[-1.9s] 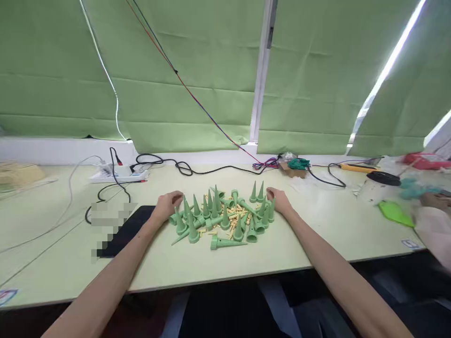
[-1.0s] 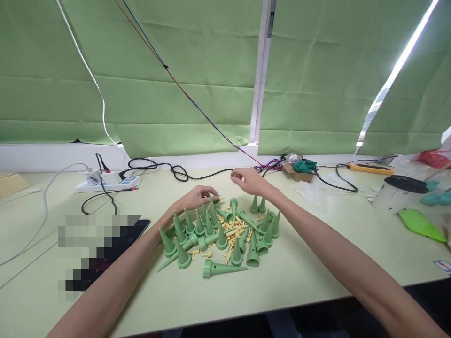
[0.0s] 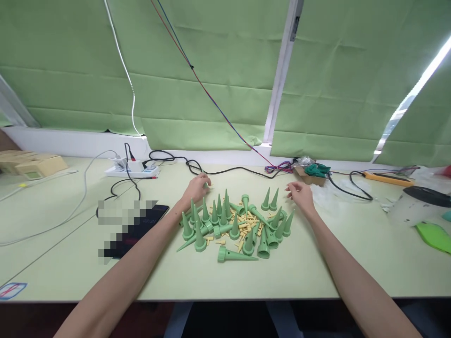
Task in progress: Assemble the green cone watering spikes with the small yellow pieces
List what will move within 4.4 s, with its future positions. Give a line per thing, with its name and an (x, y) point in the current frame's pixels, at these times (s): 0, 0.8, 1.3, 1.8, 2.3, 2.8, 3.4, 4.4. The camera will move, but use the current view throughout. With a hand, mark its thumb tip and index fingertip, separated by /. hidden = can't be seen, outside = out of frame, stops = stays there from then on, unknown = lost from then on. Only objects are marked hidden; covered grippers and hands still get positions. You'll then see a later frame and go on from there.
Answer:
green cone watering spike: hidden (180, 222) (180, 222) (189, 197) (190, 191) (174, 184) (216, 209) (230, 214)
green cone watering spike: (199, 239) (199, 239) (199, 239) (199, 239) (199, 239) (207, 220) hidden hidden
green cone watering spike: (249, 242) (249, 242) (249, 242) (249, 242) (249, 242) (256, 224) hidden hidden
green cone watering spike: (264, 245) (264, 245) (264, 245) (264, 245) (264, 245) (267, 231) hidden hidden
green cone watering spike: (235, 228) (235, 228) (235, 228) (235, 228) (235, 228) (240, 216) (243, 210) hidden
green cone watering spike: (190, 241) (190, 241) (190, 241) (190, 241) (190, 241) (197, 230) hidden hidden
left hand: (210, 188)/(211, 188) (200, 193)/(197, 197) (200, 211)/(196, 214) (193, 182)/(190, 185) (192, 181)/(190, 188) (168, 173)/(170, 175) (221, 204)/(219, 209) (236, 220)/(230, 221)
right hand: (288, 183)/(287, 186) (284, 193)/(282, 197) (282, 193)/(280, 198) (297, 182)/(292, 185) (200, 282)/(186, 272) (220, 244)/(203, 242) (227, 232)/(217, 232) (251, 216)/(242, 211)

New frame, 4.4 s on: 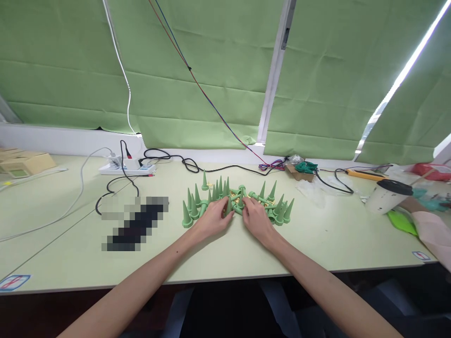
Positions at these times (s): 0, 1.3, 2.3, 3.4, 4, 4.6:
green cone watering spike: (229, 206) (223, 198) (225, 195) (228, 206) stops
left hand: (234, 211)/(229, 213) (227, 200)/(219, 208) (231, 200)/(222, 207) (231, 198)/(224, 208) stops
right hand: (247, 208)/(239, 204) (233, 213)/(225, 212) (231, 223)/(228, 222) (236, 207)/(230, 200) (239, 205)/(234, 206) (237, 206)/(235, 208)

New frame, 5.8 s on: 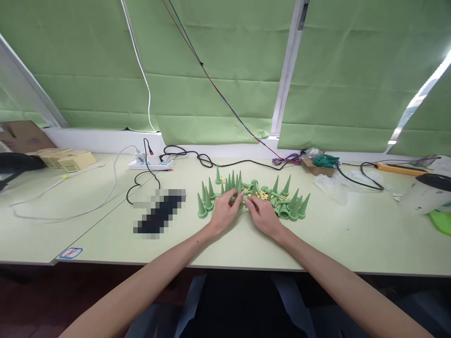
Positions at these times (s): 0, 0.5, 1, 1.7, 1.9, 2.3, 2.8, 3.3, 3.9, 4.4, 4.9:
left hand: (243, 194)/(238, 202) (244, 196)/(237, 203) (246, 203)/(246, 201) (244, 198)/(242, 198) (244, 200)/(242, 199) (245, 203)/(243, 201) (243, 199)/(241, 200) (244, 202)/(243, 201) (243, 200)/(242, 199) (244, 201)/(243, 200) (244, 205)/(246, 204)
right hand: (246, 200)/(250, 210) (246, 202)/(249, 211) (249, 197)/(252, 209) (247, 197)/(246, 202) (247, 198)/(250, 206) (247, 197)/(254, 210) (246, 199)/(247, 205) (247, 195)/(253, 210) (246, 198)/(248, 206) (247, 196)/(251, 207) (247, 197)/(253, 211)

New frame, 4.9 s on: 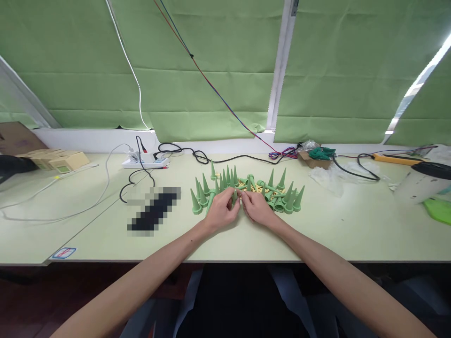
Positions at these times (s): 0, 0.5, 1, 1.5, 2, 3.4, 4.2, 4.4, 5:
green cone watering spike: (235, 196) (239, 190) (241, 198) (242, 191) (239, 193) (242, 193) (243, 193) (241, 191) (240, 197)
left hand: (238, 200)/(240, 199) (228, 187)/(233, 193) (238, 193)/(232, 206) (240, 197)/(239, 204) (233, 188)/(238, 207) (237, 189)/(236, 201) (241, 198)/(244, 195) (241, 196)/(241, 188) (239, 190)/(240, 202)
right hand: (241, 192)/(247, 206) (247, 184)/(249, 197) (246, 186)/(250, 199) (247, 185)/(253, 201) (246, 186)/(249, 200) (248, 184)/(251, 197) (246, 187)/(251, 204) (247, 184)/(251, 199) (245, 188)/(249, 201)

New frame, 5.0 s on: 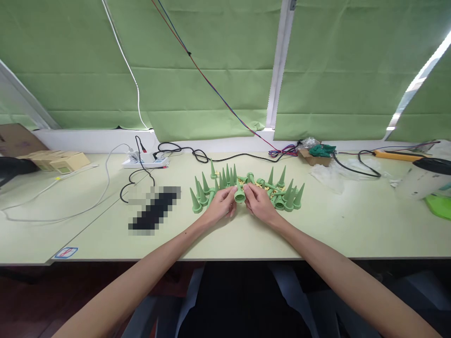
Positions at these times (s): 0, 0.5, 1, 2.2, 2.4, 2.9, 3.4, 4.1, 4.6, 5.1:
small yellow valve piece: hidden hidden (242, 187) (240, 200) (240, 200) (239, 202) (239, 200) (240, 201) stops
left hand: (239, 188)/(239, 200) (240, 195)/(240, 199) (237, 190)/(238, 186) (238, 189)/(237, 207) (239, 189)/(237, 206) (239, 189)/(237, 206) (238, 188)/(236, 204) stops
right hand: (244, 186)/(249, 199) (244, 186)/(252, 202) (248, 182)/(251, 196) (237, 200)/(240, 206) (237, 201)/(240, 205) (237, 202)/(239, 205) (235, 202)/(242, 207) (236, 201)/(240, 205) (238, 202)/(240, 209) (238, 202)/(241, 210)

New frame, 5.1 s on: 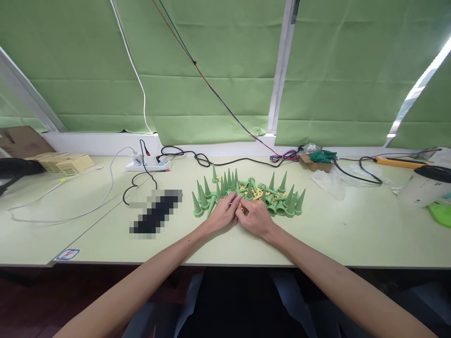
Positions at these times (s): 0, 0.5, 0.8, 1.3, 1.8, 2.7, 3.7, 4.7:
left hand: (243, 198)/(236, 207) (241, 198)/(236, 207) (241, 198)/(236, 207) (237, 194)/(235, 201) (234, 199)/(230, 203) (238, 207)/(244, 196) (240, 215)/(244, 215) (232, 196)/(229, 197)
right hand: (239, 206)/(242, 215) (240, 206)/(243, 214) (239, 206)/(244, 213) (244, 204)/(242, 200) (249, 204)/(243, 189) (251, 205)/(243, 189) (248, 198)/(240, 197) (247, 206)/(240, 199)

